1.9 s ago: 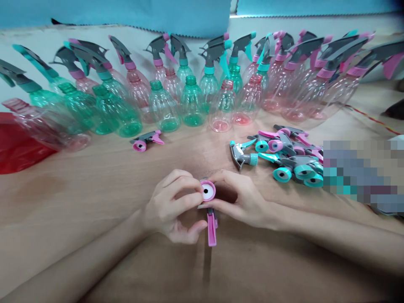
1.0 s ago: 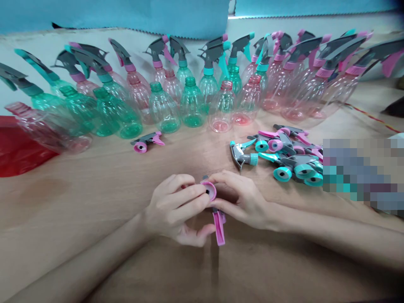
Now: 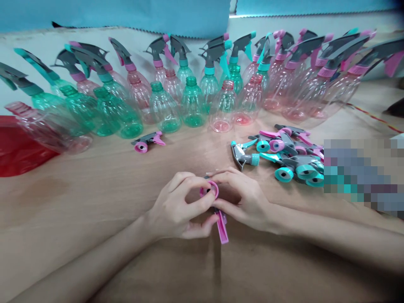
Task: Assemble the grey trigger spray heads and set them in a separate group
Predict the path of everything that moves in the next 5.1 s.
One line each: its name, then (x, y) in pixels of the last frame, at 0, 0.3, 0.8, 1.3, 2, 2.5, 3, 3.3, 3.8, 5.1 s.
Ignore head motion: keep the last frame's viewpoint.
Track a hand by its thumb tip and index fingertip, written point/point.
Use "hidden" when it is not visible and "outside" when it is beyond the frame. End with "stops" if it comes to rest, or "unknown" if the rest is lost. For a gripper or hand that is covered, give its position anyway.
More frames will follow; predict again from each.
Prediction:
grey spray head with pink trigger and collar: (216, 208) (217, 203) (218, 209) (218, 214) (216, 209) (232, 175) (272, 150) (265, 163) (269, 163) (269, 163)
grey spray head with pink trigger and collar: (148, 140) (148, 140) (148, 140) (148, 140) (148, 140) (148, 140) (147, 142) (169, 150) (225, 168) (230, 168)
left hand: (216, 213)/(217, 197) (210, 211)/(212, 198) (213, 213)/(206, 201) (218, 216)/(217, 203) (213, 223)/(214, 207) (166, 158)/(164, 146) (146, 149)/(136, 143) (169, 155)/(161, 148) (229, 171)/(217, 168) (219, 170)/(222, 172)
right hand: (210, 204)/(208, 186) (212, 202)/(211, 184) (214, 207)/(210, 190) (213, 210)/(209, 193) (213, 206)/(211, 191) (218, 181)/(221, 173) (264, 148)/(270, 146) (260, 153)/(257, 148) (224, 174)/(225, 163) (227, 177)/(221, 157)

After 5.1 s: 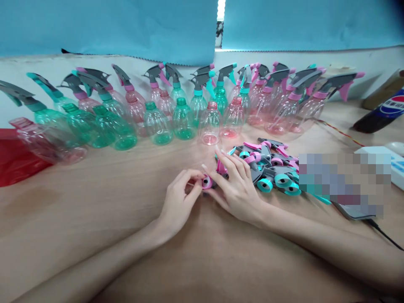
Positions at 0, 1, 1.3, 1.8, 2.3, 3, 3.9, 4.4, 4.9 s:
grey spray head with pink trigger and collar: (213, 179) (214, 188) (213, 189) stops
left hand: (202, 181)/(206, 183) (204, 189)/(210, 189) (204, 189)/(207, 191) (204, 195)/(208, 192) (203, 192)/(207, 194) (192, 194)/(209, 192) (204, 206)/(213, 198) (211, 215)/(213, 200) (209, 208)/(212, 199)
right hand: (210, 188)/(204, 169) (209, 197)/(203, 178) (207, 199)/(202, 179) (208, 200)/(201, 180) (207, 204)/(201, 187) (205, 211)/(203, 187) (208, 203)/(206, 185) stops

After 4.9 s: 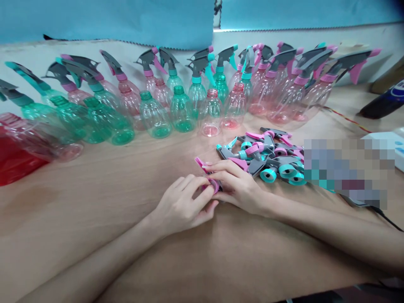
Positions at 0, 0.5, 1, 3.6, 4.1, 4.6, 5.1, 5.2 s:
grey spray head with pink trigger and collar: (217, 184) (216, 183) (218, 181) (242, 161) (239, 170) (242, 180) (240, 180) (242, 178)
right hand: (211, 197)/(207, 180) (211, 193)/(209, 178) (211, 191)/(209, 176) (236, 166)/(237, 160) (229, 182)/(228, 161) (242, 179)/(244, 155) (233, 214)/(223, 185) (239, 198)/(233, 192)

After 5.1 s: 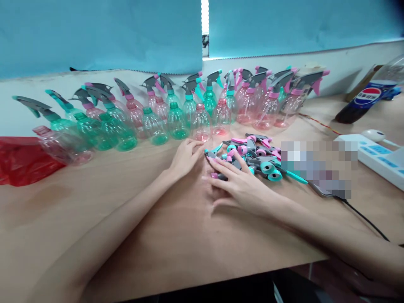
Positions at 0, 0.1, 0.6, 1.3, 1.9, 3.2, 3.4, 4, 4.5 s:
grey spray head with pink trigger and collar: (222, 176) (225, 175) (253, 146) (253, 148) stops
grey spray head with teal trigger and collar: (211, 156) (211, 156) (216, 155) (207, 149) (209, 184) (212, 186) (212, 187) (213, 188) (213, 199)
left hand: (204, 148)/(205, 145) (212, 148)/(211, 147) (220, 149)/(217, 150) (202, 151)/(199, 149) (194, 201)/(210, 184) (187, 189)/(198, 188) (184, 187)/(195, 187) (190, 193)/(195, 189) (196, 199)/(190, 202)
right hand: (214, 203)/(206, 179) (220, 191)/(217, 187) (244, 148)/(241, 147) (221, 165)/(222, 148) (205, 194)/(200, 188) (207, 200)/(199, 185) (207, 201)/(198, 185) (208, 201)/(199, 186) (210, 212)/(199, 188)

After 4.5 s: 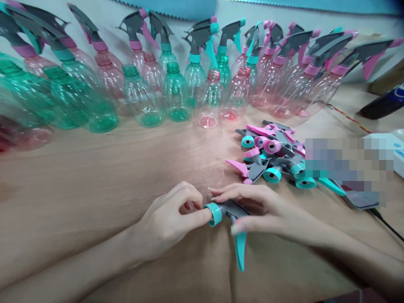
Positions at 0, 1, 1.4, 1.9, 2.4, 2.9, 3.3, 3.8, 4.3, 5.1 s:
grey spray head with teal trigger and collar: (231, 215) (230, 225) (232, 226) (233, 225) (235, 227) (235, 230) (235, 226) (235, 226) (233, 222) (237, 233)
left hand: (206, 211)/(196, 214) (203, 212)/(217, 214) (208, 228)/(221, 226) (210, 239)/(218, 230) (213, 251)/(223, 229) (217, 249)/(220, 227) (217, 247)/(219, 223) (223, 249)/(227, 223) (223, 244)/(226, 218) (212, 236)/(222, 228)
right hand: (236, 244)/(213, 200) (220, 243)/(215, 207) (222, 238)/(212, 206) (223, 233)/(214, 205) (222, 235)/(218, 207) (223, 235)/(218, 208) (224, 228)/(218, 205) (226, 228)/(219, 205) (225, 227)/(219, 203) (226, 237)/(218, 211)

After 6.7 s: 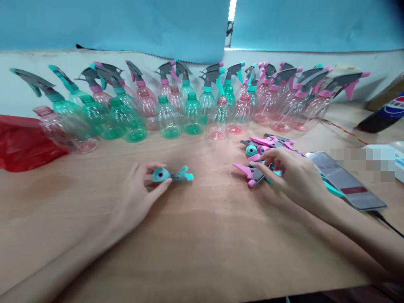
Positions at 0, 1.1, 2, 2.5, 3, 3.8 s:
grey spray head with pink trigger and collar: (257, 173) (228, 180) (229, 203) (226, 199) (222, 184) (209, 199)
grey spray head with teal trigger and collar: (170, 176) (162, 157) (157, 155) stops
left hand: (168, 179)/(163, 168) (177, 176)/(173, 157) (215, 202)/(216, 190) (219, 198)/(215, 188) (214, 190)/(213, 168) (221, 204)/(224, 184)
right hand: (255, 167)/(261, 162) (216, 182)/(215, 174) (216, 210)/(215, 201) (216, 206)/(214, 196) (220, 185)/(209, 178) (225, 192)/(223, 185)

